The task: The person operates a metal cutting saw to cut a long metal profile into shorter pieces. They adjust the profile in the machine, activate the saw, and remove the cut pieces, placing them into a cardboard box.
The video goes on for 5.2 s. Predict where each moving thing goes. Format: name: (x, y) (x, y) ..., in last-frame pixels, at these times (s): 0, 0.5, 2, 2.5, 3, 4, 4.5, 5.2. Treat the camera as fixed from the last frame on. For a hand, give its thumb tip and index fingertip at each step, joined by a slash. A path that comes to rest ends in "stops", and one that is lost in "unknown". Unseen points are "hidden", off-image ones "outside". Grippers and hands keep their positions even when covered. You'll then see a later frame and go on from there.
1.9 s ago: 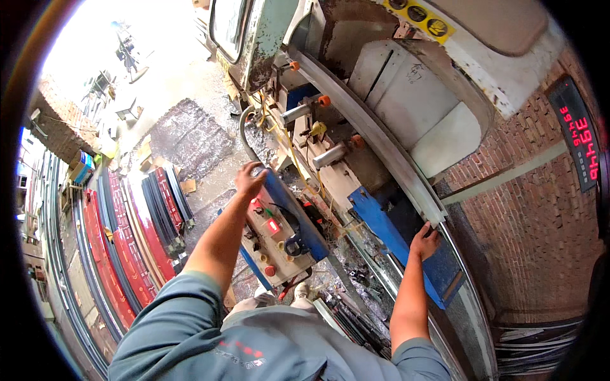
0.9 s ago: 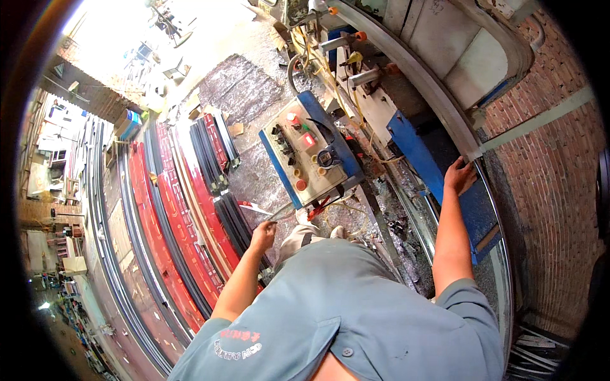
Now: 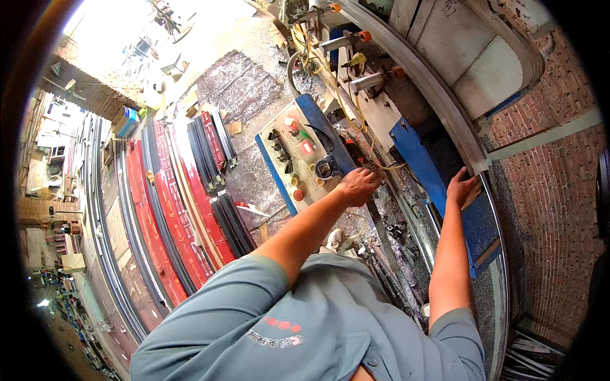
left hand: (369, 194)/(379, 182) (369, 197)/(366, 191) (368, 191)/(366, 187) (366, 190)/(365, 188) (366, 189)/(366, 188) (366, 189)/(367, 186) (366, 188)/(370, 185) (363, 190)/(362, 185)

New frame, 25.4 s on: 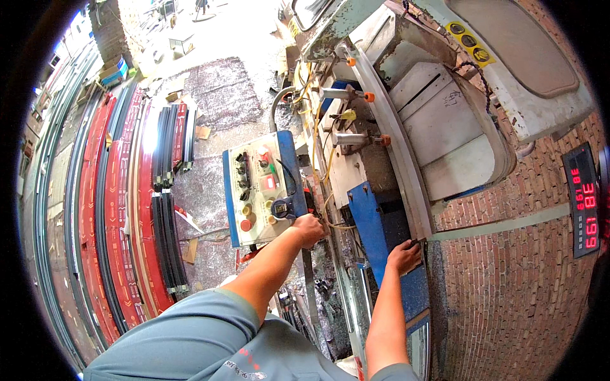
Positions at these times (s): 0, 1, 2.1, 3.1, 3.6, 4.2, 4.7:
short dark metal profile piece: (414, 246) (415, 246) (415, 246) (416, 241) (412, 266) stops
left hand: (310, 238)/(311, 236) (308, 237)/(309, 236) (308, 237)/(311, 236) (317, 256)/(319, 252) (127, 267)/(122, 265) (140, 190)/(139, 189) (141, 181)/(142, 177)
right hand: (411, 241)/(418, 244) (411, 245)/(419, 248) (411, 245)/(417, 248) (411, 242)/(419, 245) (390, 255)/(399, 254) (260, 234)/(259, 245) (251, 226)/(263, 240)

